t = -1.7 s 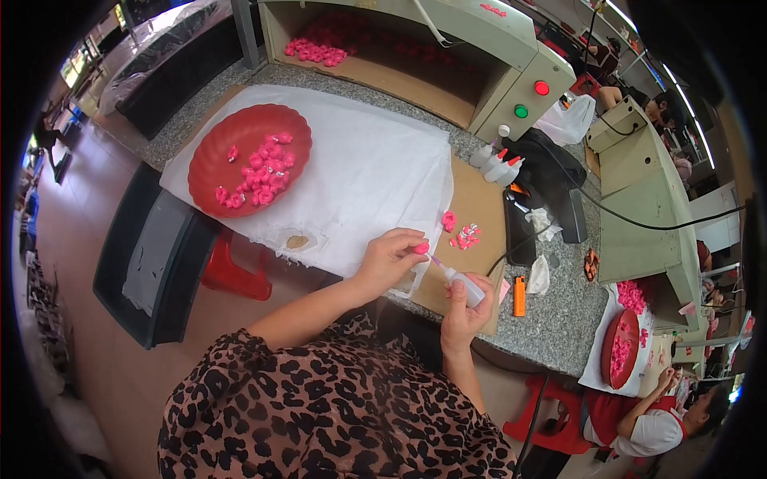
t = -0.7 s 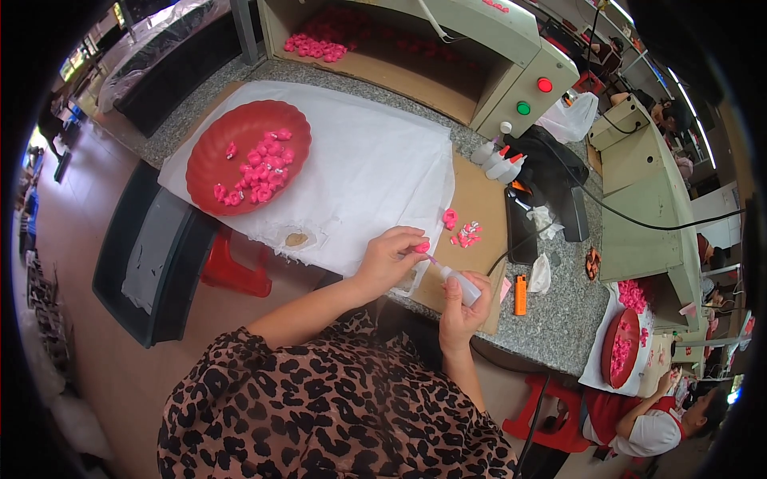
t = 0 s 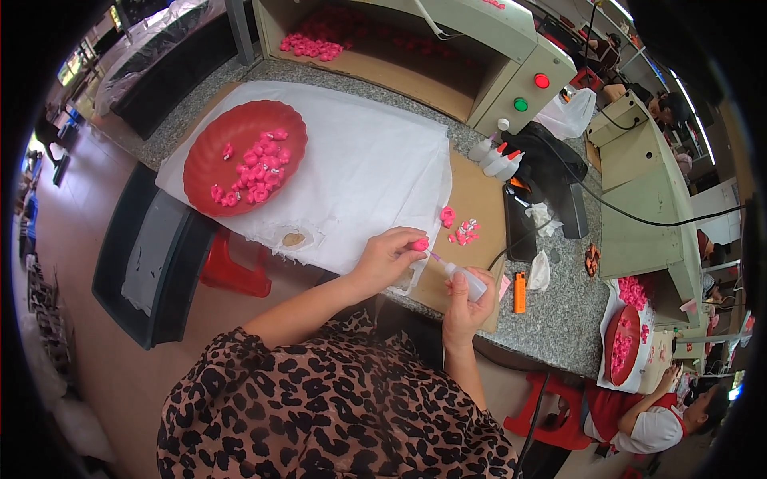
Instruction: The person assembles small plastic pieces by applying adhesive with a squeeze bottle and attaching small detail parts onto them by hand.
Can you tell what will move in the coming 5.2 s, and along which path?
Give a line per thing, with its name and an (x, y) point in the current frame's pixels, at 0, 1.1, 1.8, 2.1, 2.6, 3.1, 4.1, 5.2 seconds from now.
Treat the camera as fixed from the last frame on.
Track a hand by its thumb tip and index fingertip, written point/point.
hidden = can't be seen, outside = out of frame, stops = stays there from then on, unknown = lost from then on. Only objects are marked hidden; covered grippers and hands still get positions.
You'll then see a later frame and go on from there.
translucent glue squeeze bottle: (466, 280) (477, 269) (477, 269) (477, 272) (474, 274) (473, 275) (474, 272) (479, 249)
left hand: (422, 256)/(427, 242) (419, 257)/(430, 248) (418, 257)/(429, 247) (418, 256)/(428, 247) (418, 256)/(427, 246) (418, 255)/(426, 244) (420, 264)/(412, 250) (430, 254)/(437, 241)
right hand: (461, 277)/(469, 274) (473, 265)/(479, 263) (473, 266)/(479, 263) (471, 269)/(477, 266) (469, 270)/(475, 267) (469, 271)/(474, 269) (476, 274)/(479, 268) (473, 249)/(475, 241)

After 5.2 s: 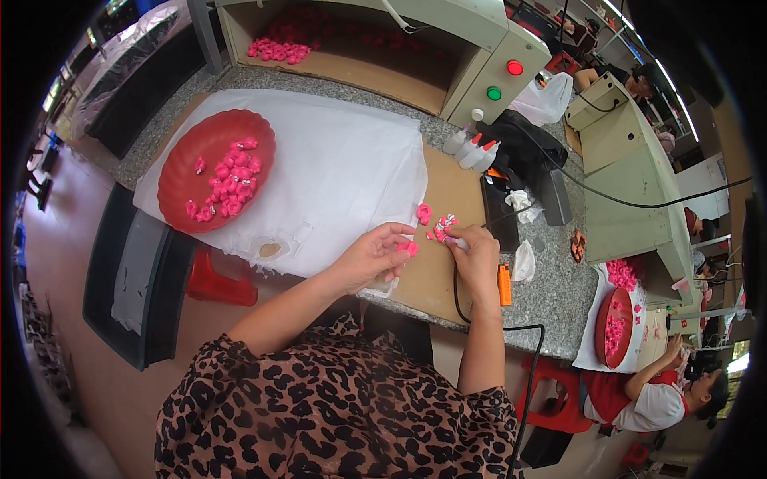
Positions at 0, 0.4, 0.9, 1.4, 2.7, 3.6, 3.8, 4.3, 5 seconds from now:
translucent glue squeeze bottle: (460, 243) (457, 270) (438, 278) (436, 273) (434, 278) (431, 283) stops
tiny pink and silver detail part: (446, 238) (441, 251) (420, 259) (414, 257) (424, 259) hidden hidden hidden hidden
left hand: (409, 253)/(415, 239) (410, 255)/(419, 244) (411, 259)/(419, 251) (411, 261)/(418, 255) (424, 260)/(434, 260) (429, 263)/(433, 269) (429, 260)/(435, 266) (428, 263)/(433, 269) (404, 245)/(418, 262)
right hand: (454, 244)/(456, 236) (447, 256)/(447, 254) (427, 265)/(427, 260) (421, 264)/(421, 261) (435, 255)/(425, 258) (433, 259)/(424, 261) (435, 256)/(426, 259) stops

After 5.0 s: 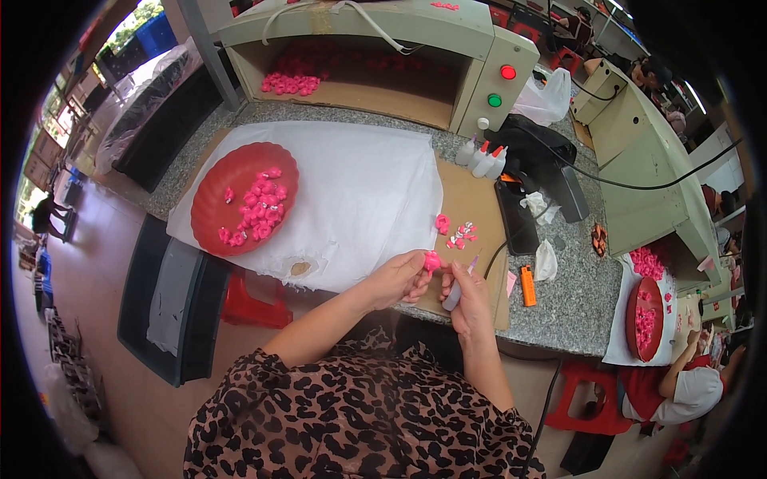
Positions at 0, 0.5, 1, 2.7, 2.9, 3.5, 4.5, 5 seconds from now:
translucent glue squeeze bottle: (457, 291) (490, 281) (488, 273) (473, 286) (473, 286) (474, 284) (480, 279) (482, 271)
pink plastic toy piece: (431, 261) (377, 220) hidden hidden hidden hidden hidden hidden
pink plastic toy piece: (442, 223) (442, 223) (442, 223) (425, 257) stops
left hand: (424, 255)/(439, 270) (365, 223)/(381, 224) (402, 214)/(395, 201) (428, 267)/(430, 255) (429, 267)/(430, 255) (428, 267)/(430, 254) (425, 264)/(431, 251) (423, 262)/(434, 255)
right hand: (459, 264)/(447, 270) (500, 267)/(493, 263) (500, 266)/(496, 257) (468, 286)/(478, 279) (468, 286)/(478, 278) (468, 284)/(478, 277) (477, 278)/(485, 273) (479, 267)/(486, 264)

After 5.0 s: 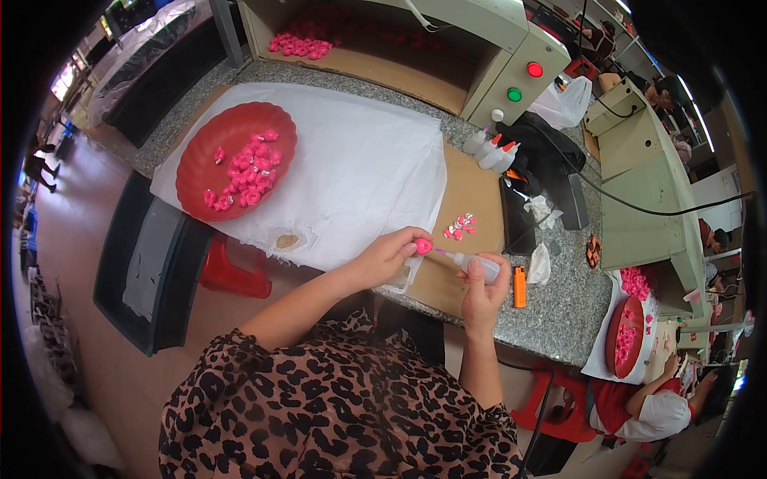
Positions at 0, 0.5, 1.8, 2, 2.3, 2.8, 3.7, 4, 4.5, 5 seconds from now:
translucent glue squeeze bottle: (478, 266) (478, 266) (475, 271) (475, 271) (475, 273) (474, 272) (469, 277) (479, 268) (489, 257) (476, 242)
right hand: (476, 262)/(483, 259) (476, 263)/(483, 260) (470, 269)/(479, 264) (470, 269)/(479, 264) (472, 270)/(480, 265) (472, 270)/(480, 266) (465, 274)/(474, 272) (480, 267)/(483, 262) (485, 254)/(492, 245) (462, 239)/(471, 245)

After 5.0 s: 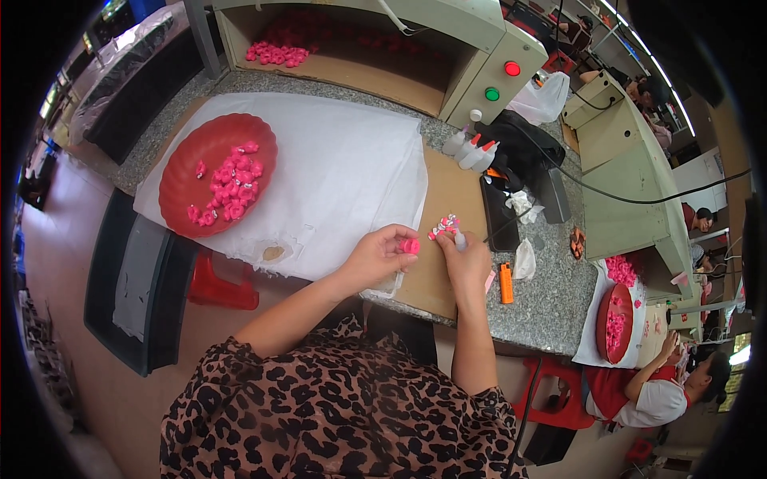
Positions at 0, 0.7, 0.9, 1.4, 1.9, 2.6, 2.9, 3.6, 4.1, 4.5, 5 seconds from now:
translucent glue squeeze bottle: (460, 242) (447, 261) (447, 262) (438, 260) (438, 273) (428, 266) (423, 268) (429, 276) (431, 275) (445, 283) (463, 279)
pink plastic toy piece: (409, 247) (410, 246) (409, 248) (407, 254) (424, 252) (408, 249) (402, 253) (416, 249) (417, 250) (393, 223) hidden
tiny pink and silver detail part: (435, 236) (421, 250) (420, 253) (415, 256) hidden hidden hidden (418, 255) hidden hidden hidden
left hand: (415, 260)/(419, 242) (411, 251)/(419, 241) (411, 252)/(420, 241) (410, 261)/(416, 252) (421, 259)/(434, 249) (410, 254)/(418, 256) (405, 260)/(410, 262) (417, 256)/(427, 257) (421, 257)/(429, 263) (404, 235)/(410, 231) (234, 171)/(234, 159)
right hand: (446, 240)/(456, 245) (426, 256)/(425, 256) (424, 257)/(424, 259) (421, 260)/(423, 259) (432, 255)/(426, 258) (416, 254)/(407, 254) (410, 257)/(401, 259) (429, 254)/(418, 255) (429, 255)/(419, 259) (452, 258)/(441, 256) (467, 257)/(462, 256)

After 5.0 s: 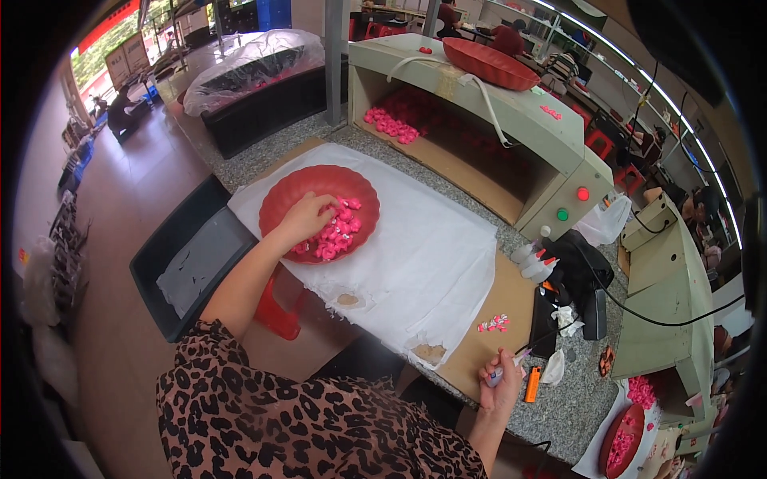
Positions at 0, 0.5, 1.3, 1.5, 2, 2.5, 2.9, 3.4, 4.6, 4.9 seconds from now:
translucent glue squeeze bottle: (499, 372) (532, 378) (523, 380) (522, 381) (524, 378) (521, 368) (513, 371) (494, 367) (506, 364) (490, 373)
handful of pink plastic toy pieces: hidden hidden hidden hidden hidden (474, 271) (455, 295) stops
pink plastic toy piece: hidden hidden hidden hidden hidden hidden (437, 280) (438, 283) (456, 327) (456, 332)
left hand: (334, 216)/(337, 206) (456, 160)/(451, 154) (489, 157)/(485, 151) (484, 149)/(482, 145) (494, 156)/(490, 150) (468, 279)/(471, 269) (440, 289)/(451, 268) (433, 285)/(447, 275) (457, 338)/(461, 328) (456, 341)/(460, 331)
right hand: (508, 354)/(504, 352) (526, 364)/(526, 366) (516, 367)/(516, 368) (515, 369)/(515, 370) (516, 366)/(516, 368) (514, 354)/(514, 356) (527, 356)/(524, 353) (507, 363)/(503, 354) (514, 364)/(512, 355) (488, 370)/(496, 366)

